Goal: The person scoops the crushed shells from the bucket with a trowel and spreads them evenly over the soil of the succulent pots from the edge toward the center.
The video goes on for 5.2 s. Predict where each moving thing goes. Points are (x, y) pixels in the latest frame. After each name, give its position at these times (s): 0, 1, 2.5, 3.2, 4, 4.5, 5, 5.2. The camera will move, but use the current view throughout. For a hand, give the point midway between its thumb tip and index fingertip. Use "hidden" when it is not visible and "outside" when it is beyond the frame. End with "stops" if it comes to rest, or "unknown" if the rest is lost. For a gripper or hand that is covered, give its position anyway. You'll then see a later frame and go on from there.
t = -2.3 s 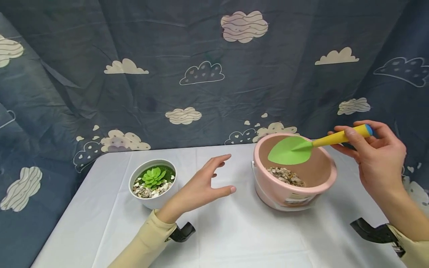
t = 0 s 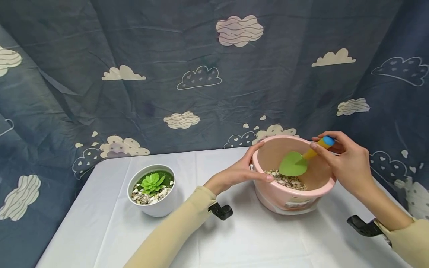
green toy trowel with yellow handle: (304, 158) (285, 159) (283, 168) (286, 168) (290, 167) (298, 166) (305, 163) (308, 161)
right hand: (320, 142) (299, 140) (288, 151) (288, 147) (296, 141) (311, 139) (325, 139) (330, 138)

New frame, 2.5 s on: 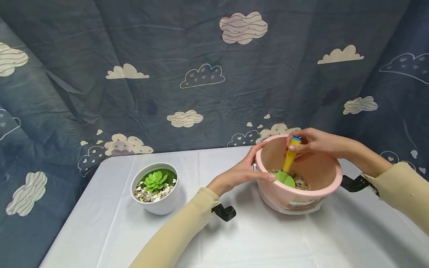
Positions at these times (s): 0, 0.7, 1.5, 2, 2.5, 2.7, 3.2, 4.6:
green toy trowel with yellow handle: (287, 167) (290, 168) (294, 167) (303, 166) (309, 163) (312, 161) hidden (303, 152)
left hand: (275, 157) (275, 157) (274, 158) (274, 158) (274, 157) (274, 157) (272, 157) (255, 164)
right hand: (292, 150) (292, 147) (300, 141) (316, 138) (331, 139) (336, 138) unknown

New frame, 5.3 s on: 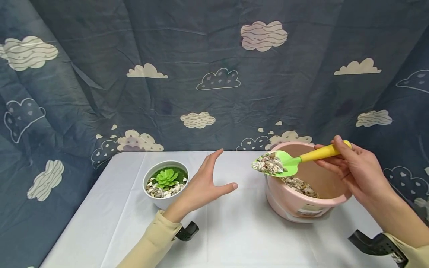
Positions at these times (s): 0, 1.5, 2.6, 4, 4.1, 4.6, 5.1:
green toy trowel with yellow handle: (299, 159) (263, 158) (249, 161) (215, 160) (212, 160) (196, 162) (190, 165)
left hand: (236, 165) (171, 173) (166, 178) unknown
right hand: (337, 141) (298, 140) (282, 142) (246, 142) (242, 142) (226, 143) (217, 146)

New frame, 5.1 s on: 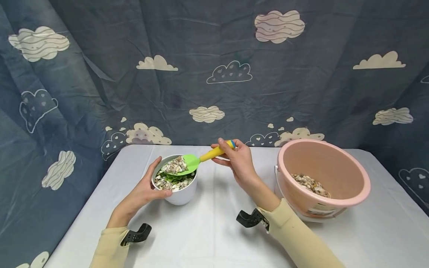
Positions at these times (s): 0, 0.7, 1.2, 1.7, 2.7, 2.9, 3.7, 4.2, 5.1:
green toy trowel with yellow handle: (199, 160) (196, 159) (191, 157) (189, 156) (187, 156) (188, 157) (187, 158) (185, 159) (190, 159)
right hand: (227, 142) (221, 141) (214, 139) (211, 137) (205, 137) (207, 138) (206, 138) (203, 140) (212, 137)

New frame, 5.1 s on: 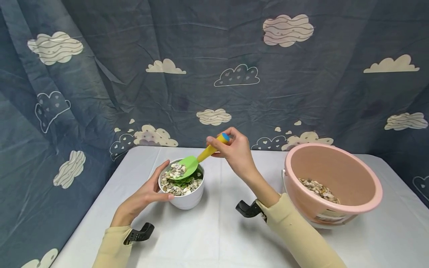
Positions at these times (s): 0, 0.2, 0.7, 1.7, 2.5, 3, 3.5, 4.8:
green toy trowel with yellow handle: (197, 161) (199, 159) (200, 159) (199, 161) (201, 161) (201, 162) (208, 154) (204, 153)
right hand: (219, 140) (221, 138) (222, 137) (223, 139) (227, 140) (228, 142) (235, 138) (232, 147)

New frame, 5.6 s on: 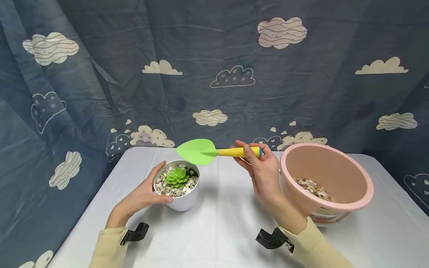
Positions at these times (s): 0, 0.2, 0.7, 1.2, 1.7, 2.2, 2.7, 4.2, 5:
green toy trowel with yellow handle: (217, 153) (224, 154) (255, 159) (306, 159) (341, 154) (350, 159) (339, 164) (318, 172) (332, 170)
left hand: (176, 178) (176, 179) (174, 176) (180, 170) (219, 174) (252, 177) (282, 174) (303, 166) (304, 167)
right hand: (252, 145) (260, 148) (299, 153) (360, 153) (397, 147) (399, 147) (377, 148) (333, 152) (342, 156)

